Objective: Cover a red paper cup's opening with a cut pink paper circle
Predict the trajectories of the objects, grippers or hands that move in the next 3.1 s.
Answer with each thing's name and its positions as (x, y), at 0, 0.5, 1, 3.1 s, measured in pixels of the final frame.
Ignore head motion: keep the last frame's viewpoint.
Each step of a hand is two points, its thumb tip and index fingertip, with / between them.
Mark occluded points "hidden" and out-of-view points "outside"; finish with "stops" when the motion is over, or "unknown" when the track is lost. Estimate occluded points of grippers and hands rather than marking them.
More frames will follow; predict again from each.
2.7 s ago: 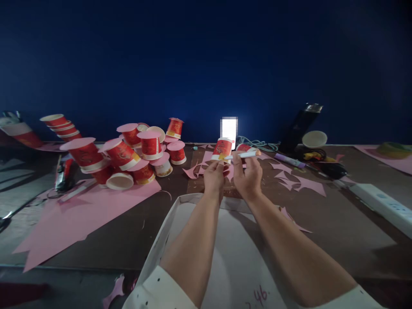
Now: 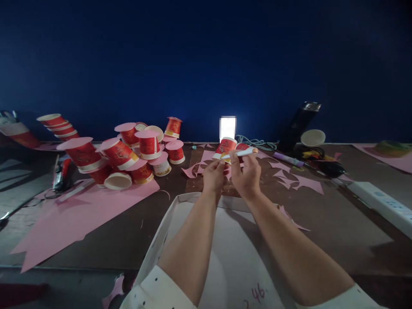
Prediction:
white glue tube with orange end: (245, 152) (246, 152) (249, 157) (246, 164)
left hand: (226, 160)/(228, 163) (224, 161)/(228, 164) (213, 158)/(216, 157) (218, 154)/(224, 156)
right hand: (232, 154)/(232, 159) (234, 154)/(232, 156) (243, 152)/(242, 146) (233, 160)/(235, 162)

